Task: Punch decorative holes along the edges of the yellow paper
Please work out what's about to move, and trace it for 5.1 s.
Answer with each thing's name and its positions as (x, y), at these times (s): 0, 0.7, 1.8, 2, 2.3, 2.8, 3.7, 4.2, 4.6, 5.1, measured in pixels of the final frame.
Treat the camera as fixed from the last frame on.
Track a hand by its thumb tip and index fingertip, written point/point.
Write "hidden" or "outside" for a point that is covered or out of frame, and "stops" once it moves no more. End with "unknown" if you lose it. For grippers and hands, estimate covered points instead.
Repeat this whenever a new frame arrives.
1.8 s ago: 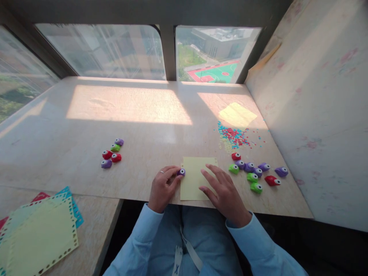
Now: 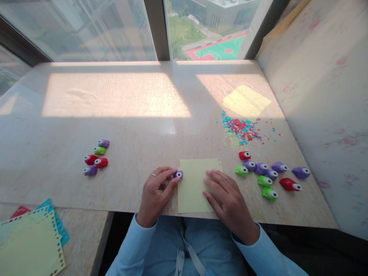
purple craft punch: (178, 176) (178, 176) (180, 177) (180, 176) (180, 174) (179, 174) (170, 173) (164, 174) (148, 178) (174, 191)
left hand: (178, 178)/(178, 173) (174, 172)/(172, 167) (187, 169)/(171, 177) (186, 168)/(172, 175) (183, 167)/(175, 175) (184, 166)/(175, 174) (171, 162)/(168, 170) (171, 175)/(169, 169) (145, 176)/(148, 170) (177, 197)/(175, 185)
right hand: (209, 192)/(202, 181) (221, 189)/(215, 183) (224, 189)/(218, 186) (224, 189)/(217, 187) (223, 190)/(217, 187) (220, 190)/(214, 187) (215, 189)/(210, 188) (216, 190)/(211, 187) (219, 192)/(214, 188) (201, 224)/(197, 203)

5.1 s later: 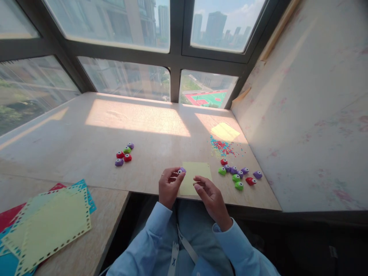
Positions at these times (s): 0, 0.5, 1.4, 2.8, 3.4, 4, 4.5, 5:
purple craft punch: (181, 171) (206, 175) (214, 168) (212, 165) (210, 167) stops
left hand: (184, 172)/(181, 170) (205, 182)/(208, 174) (207, 182)/(202, 170) stops
right hand: (197, 186)/(194, 178) (208, 181)/(208, 174) (216, 169)/(210, 166) (215, 166)/(209, 163) (210, 169)/(208, 164) (211, 167)/(210, 161) (211, 167)/(209, 165) (211, 168)/(210, 165)

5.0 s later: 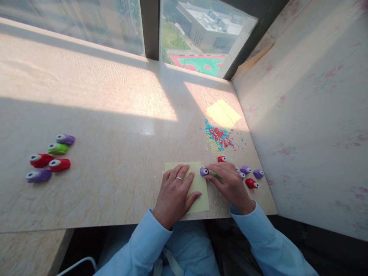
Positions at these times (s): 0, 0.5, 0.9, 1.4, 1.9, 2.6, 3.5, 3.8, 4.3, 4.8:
purple craft punch: (204, 172) (205, 172) (204, 171) (204, 171) (205, 171) (206, 170) (209, 172) (212, 171) (217, 171) (217, 171)
right hand: (207, 175)/(205, 170) (207, 175)/(207, 167) (209, 167)/(208, 163) (206, 168)/(205, 164) (207, 167)/(204, 166) (209, 172)/(202, 169) (209, 174)/(208, 173) (207, 169)/(208, 171) (219, 154)/(215, 156) (235, 153)/(230, 157)

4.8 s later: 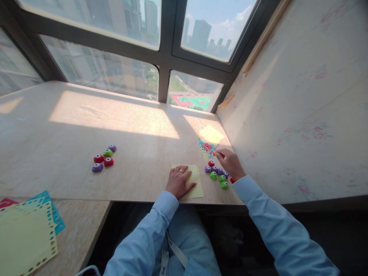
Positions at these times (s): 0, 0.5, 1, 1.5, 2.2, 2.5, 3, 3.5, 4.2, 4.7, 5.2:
left hand: (195, 184)/(191, 175) (193, 182)/(192, 174) (164, 173)/(164, 173) (166, 171)/(165, 174) (176, 170)/(176, 170) (176, 170)/(175, 172) (182, 171)/(179, 170) (189, 172)/(186, 173) (195, 165)/(193, 165) (206, 152)/(205, 149) (184, 149)/(182, 149)
right hand: (216, 153)/(213, 157) (196, 180)/(192, 179) (197, 180)/(193, 180) (199, 181)/(195, 180) (202, 181)/(197, 181) stops

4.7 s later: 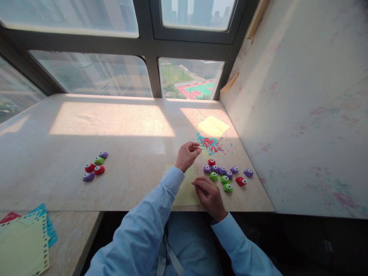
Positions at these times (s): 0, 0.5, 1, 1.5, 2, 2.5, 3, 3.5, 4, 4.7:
yellow paper sheet: (183, 186) (183, 186) (183, 186) (183, 186) (183, 186) (183, 186) (180, 186) (175, 186) (168, 187) (179, 187)
purple craft punch: (89, 177) (89, 177) (88, 179) (87, 180) (138, 182) (157, 178) stops
left hand: (201, 151)/(200, 147) (175, 151)/(174, 149) (100, 177)/(101, 171) (93, 181)/(91, 177) (140, 183)/(138, 180) (160, 181)/(158, 176) stops
right hand: (198, 186)/(191, 185) (198, 185)/(192, 185) (196, 187)/(193, 186) (196, 187)/(194, 185) (197, 185)/(193, 185) (197, 189)/(201, 176) (195, 188)/(199, 177) (193, 182)/(191, 180) (177, 186)/(176, 187) (186, 184)/(187, 182)

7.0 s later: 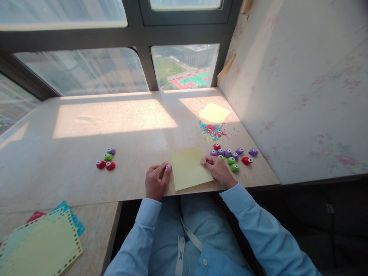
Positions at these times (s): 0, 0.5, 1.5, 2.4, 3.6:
left hand: (169, 167)/(167, 163) (169, 168)/(170, 164) (171, 170)/(170, 166) (171, 170)/(170, 166) (171, 160)/(167, 167)

